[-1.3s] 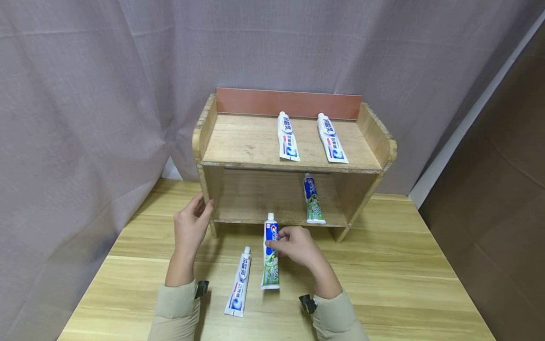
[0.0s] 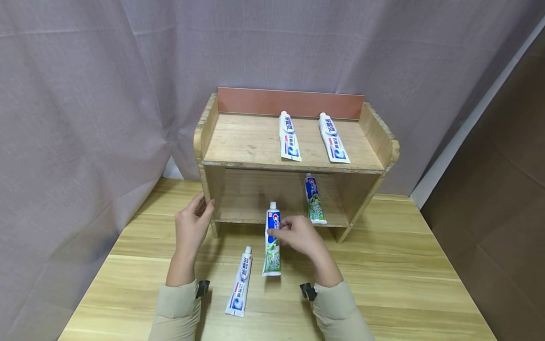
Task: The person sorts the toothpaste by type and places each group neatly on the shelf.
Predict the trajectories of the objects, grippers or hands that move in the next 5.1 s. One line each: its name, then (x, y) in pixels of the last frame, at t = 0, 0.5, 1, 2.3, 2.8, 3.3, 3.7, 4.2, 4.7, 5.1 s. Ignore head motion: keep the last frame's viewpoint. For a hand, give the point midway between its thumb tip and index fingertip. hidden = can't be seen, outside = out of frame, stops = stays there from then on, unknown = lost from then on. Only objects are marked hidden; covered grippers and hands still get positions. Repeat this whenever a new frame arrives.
blue and green toothpaste tube: (272, 241) (274, 233) (276, 229) (277, 216) (278, 210) (280, 205) (281, 201) (280, 195) stops
right hand: (282, 232) (284, 225) (286, 222) (287, 211) (289, 205) (290, 199) (291, 195) (290, 189) stops

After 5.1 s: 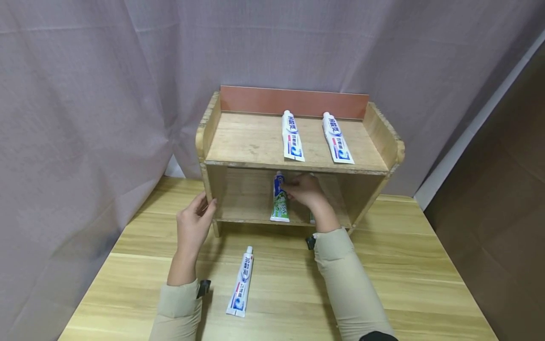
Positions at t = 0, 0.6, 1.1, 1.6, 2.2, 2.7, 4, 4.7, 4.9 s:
right hand: (293, 189) (293, 188) (293, 192) (293, 198) (294, 204) (295, 212) (267, 256) (257, 271) (255, 273)

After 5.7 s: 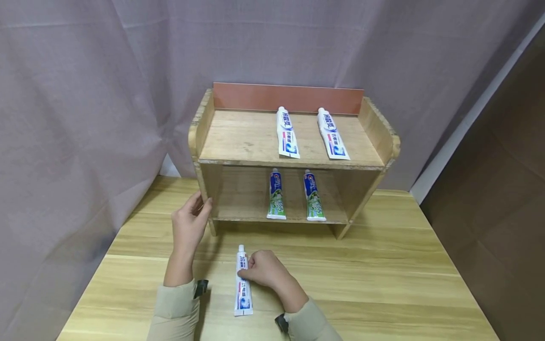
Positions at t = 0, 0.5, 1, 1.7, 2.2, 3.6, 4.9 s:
white toothpaste tube with blue lettering: (243, 281) (247, 283) (247, 281) (254, 273) (255, 268) (257, 247) (255, 213)
right hand: (255, 272) (257, 274) (257, 272) (262, 264) (264, 260) (267, 237) (266, 205)

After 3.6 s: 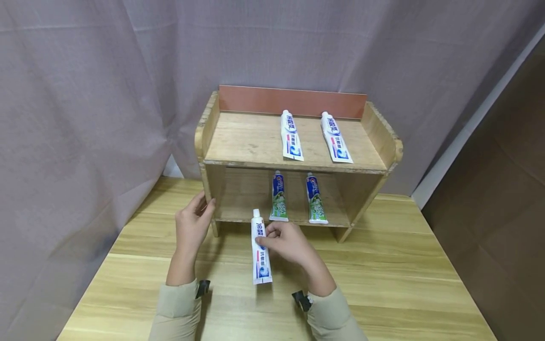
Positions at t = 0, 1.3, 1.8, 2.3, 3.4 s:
white toothpaste tube with blue lettering: (260, 248) (259, 214) (257, 209) (255, 167) (247, 132)
right hand: (269, 239) (269, 206) (267, 200) (266, 159) (260, 125)

